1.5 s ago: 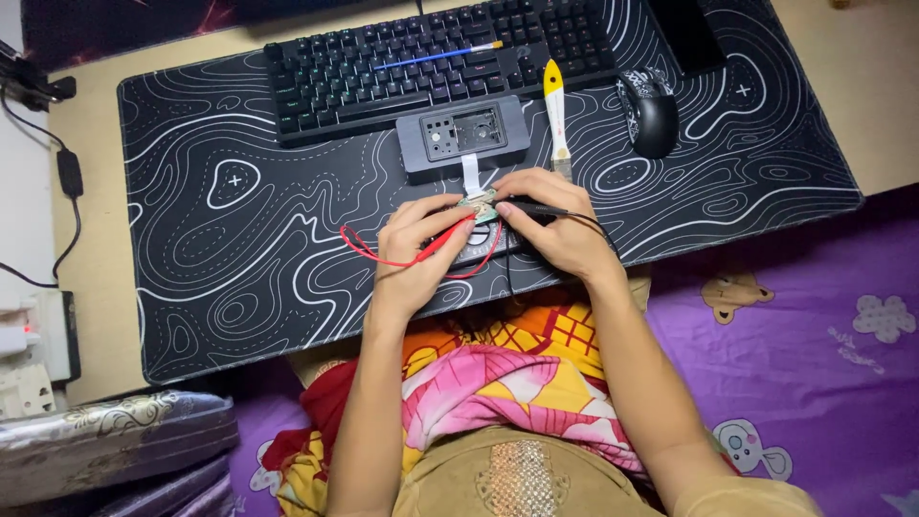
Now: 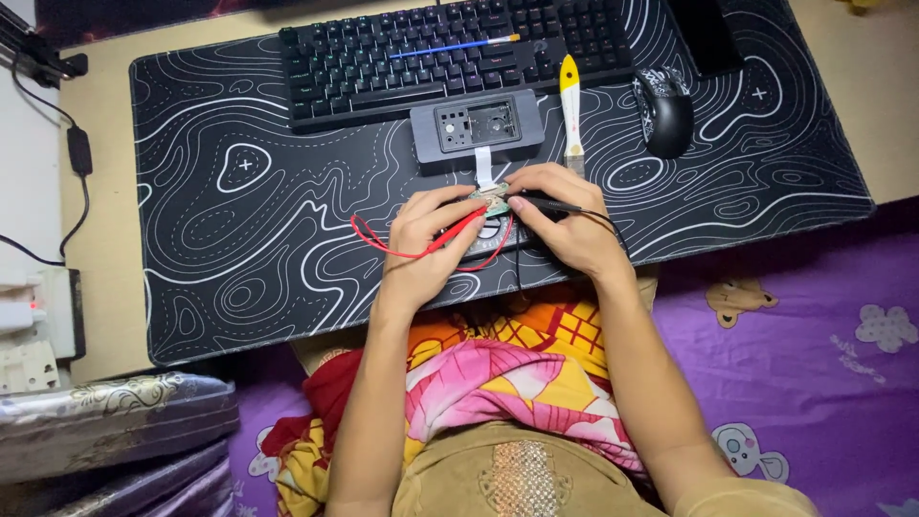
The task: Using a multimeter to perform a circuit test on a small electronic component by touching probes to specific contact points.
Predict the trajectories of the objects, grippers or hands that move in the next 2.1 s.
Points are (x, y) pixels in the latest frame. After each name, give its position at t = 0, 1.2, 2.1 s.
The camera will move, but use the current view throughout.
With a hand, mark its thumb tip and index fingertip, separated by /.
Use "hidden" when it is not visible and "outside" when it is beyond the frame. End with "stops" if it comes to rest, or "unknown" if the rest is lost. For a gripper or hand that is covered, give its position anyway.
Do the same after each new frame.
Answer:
red multimeter probe: (455, 230) (384, 170) (384, 170)
black multimeter probe: (543, 203) (542, 184) (516, 187)
left hand: (479, 219)/(487, 202) (373, 81)/(365, 70) (400, 210)/(390, 179)
right hand: (510, 196)/(505, 188) (531, 182)/(522, 203) (517, 169)/(523, 216)

